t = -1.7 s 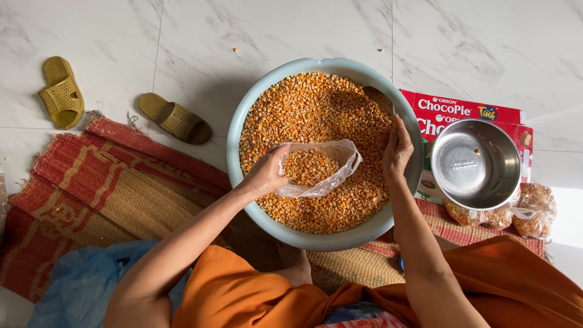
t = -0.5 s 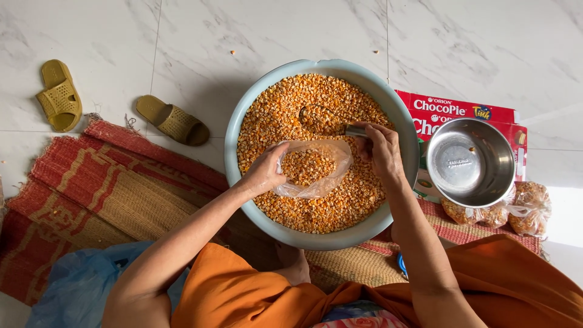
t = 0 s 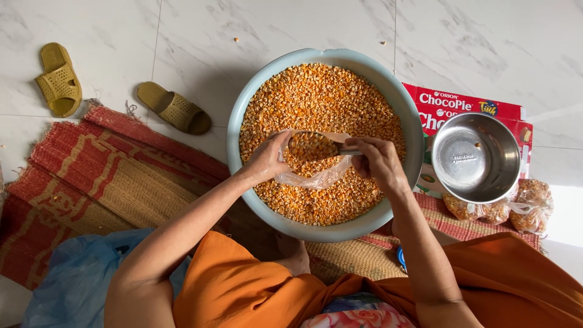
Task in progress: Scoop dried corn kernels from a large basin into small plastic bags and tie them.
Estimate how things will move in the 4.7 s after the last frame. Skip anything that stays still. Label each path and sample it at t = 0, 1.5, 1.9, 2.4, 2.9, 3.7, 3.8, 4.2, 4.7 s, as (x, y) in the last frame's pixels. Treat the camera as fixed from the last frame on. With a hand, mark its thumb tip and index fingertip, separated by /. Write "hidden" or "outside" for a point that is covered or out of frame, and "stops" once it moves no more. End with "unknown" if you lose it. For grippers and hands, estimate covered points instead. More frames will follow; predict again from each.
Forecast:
large metal spoon: (328, 148) (377, 97) (347, 106) (337, 118) (342, 113) (323, 147) (332, 146) (346, 142) (374, 108)
left hand: (289, 169)/(288, 131) (289, 170)/(295, 138) (290, 171)/(297, 143) (287, 171)/(299, 152) (287, 169)/(295, 146) (284, 163)/(284, 131) (284, 163)/(284, 131) (285, 164)/(285, 130) (289, 168)/(292, 135)
right hand: (363, 142)/(348, 142) (389, 121)/(387, 108) (365, 120)/(360, 113) (367, 121)/(354, 119) (376, 114)/(359, 112) (345, 144)/(335, 145) (353, 143)/(343, 143) (371, 144)/(365, 136) (392, 121)/(386, 114)

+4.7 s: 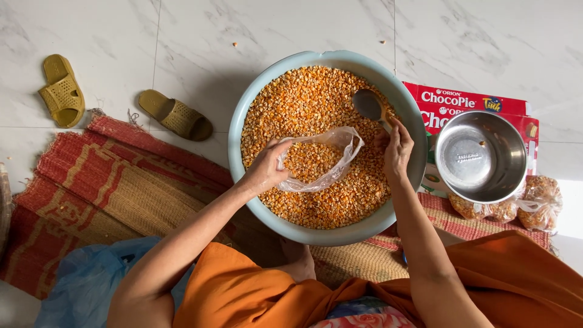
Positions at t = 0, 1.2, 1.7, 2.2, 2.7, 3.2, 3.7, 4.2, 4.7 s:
large metal spoon: (374, 111) (336, 116) (329, 145) (331, 155) (347, 150) (387, 113) (364, 137) (366, 121) (329, 154)
left hand: (290, 174)/(292, 141) (285, 177)/(295, 156) (283, 171)/(285, 143) (281, 171)/(280, 137) (280, 172)/(285, 137) (283, 167)/(282, 129) (285, 166)/(281, 166) (280, 164)/(287, 156) (279, 167)/(283, 142)
right hand: (393, 124)/(387, 117) (369, 116)/(353, 115) (366, 138)/(350, 138) (353, 153)/(342, 153) (371, 157)/(366, 147) (402, 136)/(400, 125) (391, 148)/(381, 142) (407, 133)/(392, 127) (357, 152)/(343, 151)

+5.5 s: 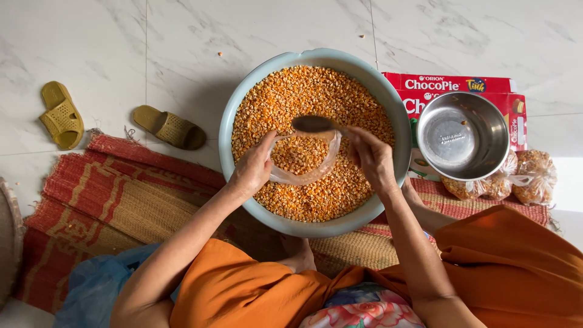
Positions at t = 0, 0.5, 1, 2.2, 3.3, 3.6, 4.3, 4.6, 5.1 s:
clear plastic bag of corn kernels: (303, 156) (299, 154) (304, 158) (493, 133) (476, 136) stops
large metal spoon: (323, 126) (342, 129) hidden hidden hidden hidden (375, 155) (394, 159) (492, 159)
left hand: (272, 162)/(272, 131) (270, 164)/(262, 139) (270, 145)/(263, 124) (509, 92)/(506, 83) (466, 104)/(467, 98) (463, 107)/(462, 102) (462, 105)/(462, 99) (463, 103)/(464, 100) (461, 105)/(460, 102)
right hand: (355, 141)/(345, 131) (346, 141)/(355, 135) (338, 130)/(331, 135) outside (375, 154)/(389, 144) (372, 153)/(370, 137) (392, 156)/(383, 153) (431, 165)/(417, 161) (551, 180)/(530, 171)

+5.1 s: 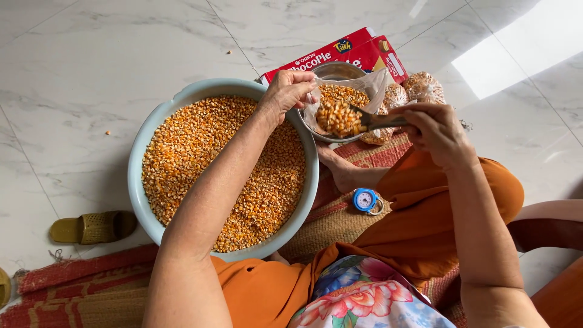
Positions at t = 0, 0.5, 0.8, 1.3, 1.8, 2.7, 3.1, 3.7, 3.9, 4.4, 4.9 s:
clear plastic bag of corn kernels: (344, 100) (340, 102) (341, 101) (342, 99) (342, 101) (344, 103) (339, 101) (335, 103) (335, 105) (330, 107) (333, 103)
large metal spoon: (357, 119) (346, 104) (347, 113) (341, 115) (307, 150) (285, 169) (297, 165) (353, 125) (353, 103) (349, 101) (369, 82)
left hand: (314, 82)/(315, 76) (317, 84)/(319, 78) (318, 84)/(320, 79) (319, 82)/(321, 82) (323, 81)/(324, 81) (325, 82)/(325, 89) (313, 83)/(316, 79) (303, 84)/(306, 80) (304, 84)/(306, 80) (310, 84)/(313, 79) (312, 83)/(315, 83)
right hand: (407, 114)/(390, 114) (370, 99)/(358, 100) (377, 110)/(365, 110) (386, 121)/(371, 122) (330, 150)/(325, 146) (305, 165)/(297, 165) (329, 160)/(316, 161) (397, 120)/(381, 122) (395, 103)/(380, 106) (373, 98)/(363, 99) (396, 102)/(391, 94)

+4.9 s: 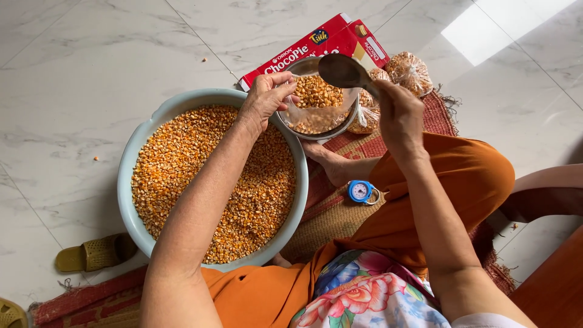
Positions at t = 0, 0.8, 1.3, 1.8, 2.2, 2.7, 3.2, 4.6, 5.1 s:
clear plastic bag of corn kernels: (319, 100) (321, 97) (321, 96) (321, 97) (318, 99) (318, 102) (321, 99) (321, 95) (262, 118)
large metal spoon: (351, 75) (285, 164) (282, 169) (338, 119) (331, 91) (348, 92) (302, 147) (284, 188) (284, 188)
left hand: (294, 82)/(298, 81) (296, 81)/(296, 86) (294, 79)/(295, 83) (293, 81)/(294, 84) (295, 80)/(294, 87) (296, 80)/(294, 87) (295, 83)/(293, 88) (292, 66)/(295, 54) (226, 114)/(232, 92)
right hand: (381, 92)/(375, 85) (300, 162)/(294, 156) (313, 159)/(303, 161) (387, 106)/(373, 108) (368, 84)/(356, 84) (373, 89)/(368, 84) (330, 151)/(317, 141) (362, 50)/(361, 58) (290, 69)/(292, 72)

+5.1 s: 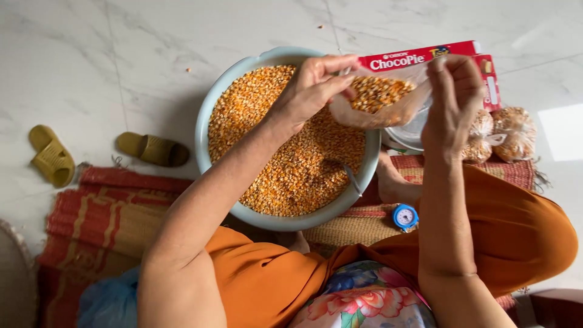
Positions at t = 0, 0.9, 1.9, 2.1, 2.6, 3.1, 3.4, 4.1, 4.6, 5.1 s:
clear plastic bag of corn kernels: (379, 97) (272, 149) (275, 161) (279, 160) (277, 163) (283, 163) (283, 163) (289, 162) (282, 165) (287, 160)
left hand: (352, 80)/(361, 65) (265, 204)/(269, 166) (296, 169)/(256, 122) (282, 154)/(268, 139) (282, 161)/(279, 160) (277, 158)/(267, 152) (283, 158)/(274, 156) (259, 165)/(257, 170) (283, 143)/(281, 147) (290, 162)/(291, 161)
right hand: (433, 64)/(430, 68) (290, 124)/(293, 128) (281, 162)/(280, 157) (282, 162)/(279, 157) (271, 157)/(268, 153) (281, 161)/(281, 166) (282, 151)/(281, 157) (312, 150)/(308, 147) (283, 163)/(281, 162) (302, 135)/(302, 137)

